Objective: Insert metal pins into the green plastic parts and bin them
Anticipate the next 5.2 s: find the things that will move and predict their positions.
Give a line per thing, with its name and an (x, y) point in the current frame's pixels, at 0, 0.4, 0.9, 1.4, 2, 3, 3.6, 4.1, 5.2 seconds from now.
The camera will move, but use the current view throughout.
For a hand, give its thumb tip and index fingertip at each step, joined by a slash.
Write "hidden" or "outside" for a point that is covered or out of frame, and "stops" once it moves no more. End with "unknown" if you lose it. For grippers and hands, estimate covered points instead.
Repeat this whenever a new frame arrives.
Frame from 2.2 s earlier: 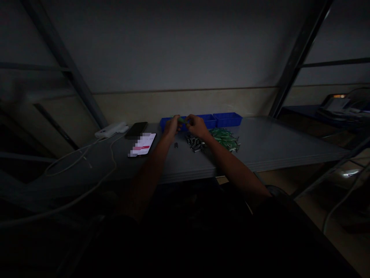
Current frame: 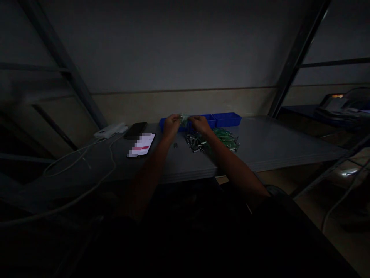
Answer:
right hand: (189, 118)/(187, 121) (191, 114)/(190, 122) (190, 118)/(189, 120) (186, 123)/(185, 127) (191, 118)/(190, 121) (196, 119)/(192, 117) (199, 119)/(194, 121) (196, 126)/(195, 125) unknown

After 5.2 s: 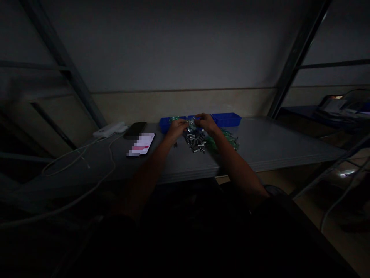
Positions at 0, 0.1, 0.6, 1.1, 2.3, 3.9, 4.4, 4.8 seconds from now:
small translucent green plastic bag: (191, 124) (190, 124) (189, 122) (189, 122) (186, 127) (188, 121) stops
left hand: (189, 124)/(189, 124) (187, 122)/(187, 123) (186, 122)/(187, 123) (185, 120)/(186, 124) (184, 123)/(185, 127) (181, 124)/(186, 120) (181, 114)/(186, 123) (183, 118)/(184, 119)

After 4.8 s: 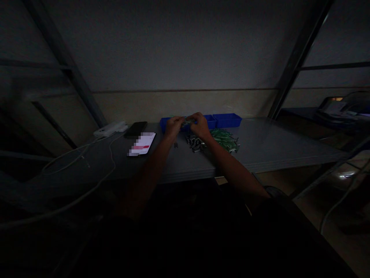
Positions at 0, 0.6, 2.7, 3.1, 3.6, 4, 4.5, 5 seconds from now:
left hand: (184, 118)/(184, 119) (193, 123)/(194, 123) (177, 110)/(186, 122) (183, 117)/(184, 120) (189, 123)/(193, 120) (191, 123)/(194, 121) (181, 112)/(185, 124) (188, 122)/(193, 118)
right hand: (192, 123)/(186, 119) (195, 115)/(195, 124) (190, 119)/(188, 121) (190, 123)/(183, 121) (191, 111)/(193, 126) (194, 110)/(192, 122) (188, 124)/(182, 121) (196, 110)/(191, 123)

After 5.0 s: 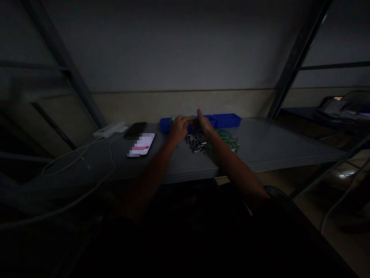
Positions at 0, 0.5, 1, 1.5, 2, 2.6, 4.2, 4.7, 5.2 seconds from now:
small translucent green plastic bag: (193, 118) (190, 117) (189, 121) (187, 118) (189, 119) (186, 117) (190, 119) (190, 117) (185, 123)
left hand: (187, 122)/(193, 119) (184, 115)/(188, 122) (186, 122)/(186, 121) (183, 121)/(184, 117) (183, 124)/(185, 121) (184, 119)/(184, 118) (185, 126)/(189, 118) (187, 127)/(191, 122) (182, 116)/(183, 120)
right hand: (196, 111)/(191, 123) (192, 116)/(190, 120) (196, 122)/(187, 119) (192, 111)/(189, 122) (191, 118)/(190, 123) (189, 121)/(186, 121) (194, 110)/(191, 123) (195, 113)/(194, 121) (193, 124)/(185, 120)

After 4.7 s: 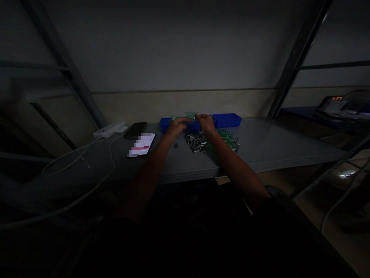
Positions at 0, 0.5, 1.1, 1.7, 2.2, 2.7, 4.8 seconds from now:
small translucent green plastic bag: (190, 117) (185, 123) (191, 119) (190, 116) (190, 124) (184, 121) (179, 121)
left hand: (187, 127)/(191, 122) (182, 115)/(183, 120) (186, 122)/(191, 117) (186, 114)/(190, 123) (186, 117)/(189, 125) (184, 124)/(185, 121) (209, 227)/(212, 222)
right hand: (195, 113)/(194, 121) (193, 124)/(185, 120) (193, 110)/(192, 121) (191, 115)/(191, 121) (192, 125)/(188, 125) unknown

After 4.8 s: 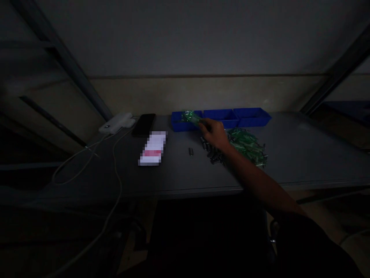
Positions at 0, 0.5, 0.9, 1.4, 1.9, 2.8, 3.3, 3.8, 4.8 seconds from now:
small translucent green plastic bag: (195, 121) (194, 121) (194, 121) (202, 124) (207, 119) (196, 144) (203, 130) (206, 124) (205, 118)
left hand: (226, 246)/(228, 238) (232, 239)/(233, 233) (184, 124)/(191, 131) (199, 117)/(200, 118) (204, 117)/(207, 119) (194, 120)/(196, 120) (202, 125)/(203, 126) (202, 120)/(201, 127) (200, 122)/(205, 123)
right hand: (199, 125)/(197, 124) (197, 126)/(194, 125) (203, 126)/(195, 119) (210, 127)/(199, 118) unknown

